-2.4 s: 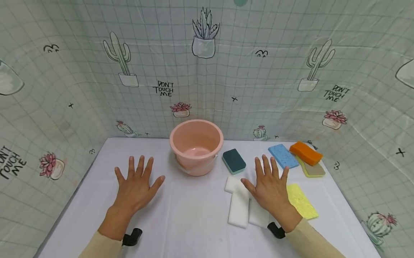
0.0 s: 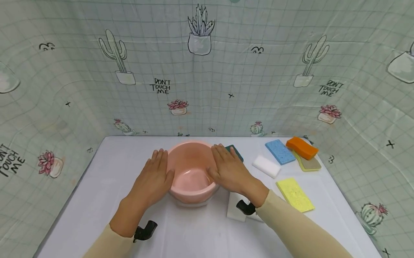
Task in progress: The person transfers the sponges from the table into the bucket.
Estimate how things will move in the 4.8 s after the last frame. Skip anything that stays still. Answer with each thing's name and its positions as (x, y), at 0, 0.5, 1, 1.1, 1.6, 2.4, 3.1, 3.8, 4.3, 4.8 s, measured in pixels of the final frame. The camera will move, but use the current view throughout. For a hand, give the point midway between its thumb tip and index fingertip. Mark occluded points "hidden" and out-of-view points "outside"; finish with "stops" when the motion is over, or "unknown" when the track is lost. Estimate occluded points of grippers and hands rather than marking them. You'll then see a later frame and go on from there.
pink plastic bucket: (192, 173) (190, 181) (190, 176) stops
yellow sponge: (295, 195) (295, 195) (295, 195) (295, 195) (295, 195) (295, 195) (294, 193) (294, 175) (290, 159) (280, 144)
left hand: (171, 159) (169, 168) (170, 160) stops
right hand: (212, 156) (210, 163) (212, 158) (212, 157) (231, 160) (296, 191) (301, 202) (302, 183) (300, 165) (289, 147)

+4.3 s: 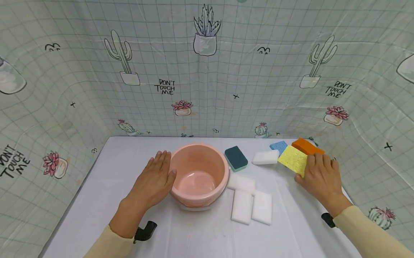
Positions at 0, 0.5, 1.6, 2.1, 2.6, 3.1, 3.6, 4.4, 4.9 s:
yellow sponge: (298, 162) (287, 146) (210, 144) (198, 163) (195, 168) (197, 185) stops
right hand: (305, 167) (295, 149) (220, 145) (207, 163) (203, 167) (207, 161) (246, 141) (289, 152) (287, 154)

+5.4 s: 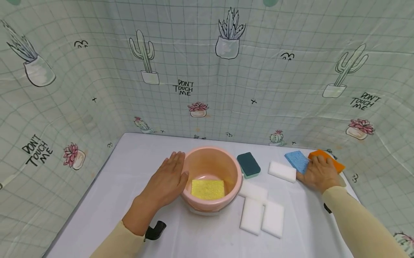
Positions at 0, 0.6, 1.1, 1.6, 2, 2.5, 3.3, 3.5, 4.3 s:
blue sponge: (299, 162) (294, 158) (289, 152) (279, 143) (266, 140) (242, 140) (210, 165) (208, 169) (208, 186)
right hand: (304, 170) (302, 165) (299, 155) (289, 147) (276, 142) (254, 143) (224, 167) (221, 170) (234, 164)

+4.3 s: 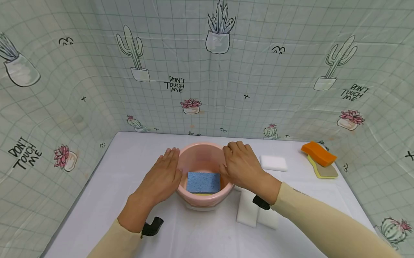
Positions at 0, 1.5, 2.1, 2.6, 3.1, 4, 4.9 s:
dark green scouring sponge: (243, 159) (243, 159) (243, 158) (252, 149) (250, 142) (220, 141) (203, 165)
right hand: (228, 160) (255, 156) (249, 165) (260, 155) (259, 146) (231, 144) (215, 167)

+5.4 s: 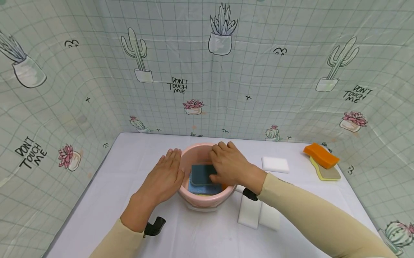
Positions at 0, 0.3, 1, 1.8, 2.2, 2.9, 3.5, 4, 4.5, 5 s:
white foam sponge: (276, 165) (276, 165) (275, 164) (274, 164) (273, 164) (274, 149) (259, 142) (243, 137) (210, 156) (205, 164)
right hand: (214, 167) (221, 159) (251, 149) (281, 162) (279, 162) (281, 149) (267, 144) (252, 140) (220, 156) (214, 163)

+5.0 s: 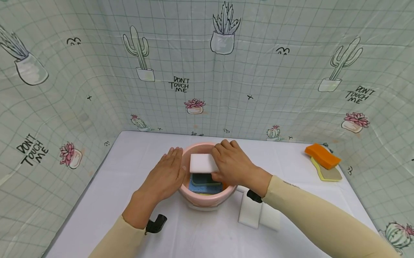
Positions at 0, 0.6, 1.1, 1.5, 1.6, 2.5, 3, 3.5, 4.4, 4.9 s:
white foam sponge: (250, 210) (250, 210) (250, 210) (250, 210) (250, 210) (250, 210) (250, 210) (250, 211) (259, 172) (238, 142)
right hand: (215, 163) (222, 159) (226, 157) (232, 156) (234, 156) (261, 161) (255, 191) (247, 199) (266, 170) (247, 143)

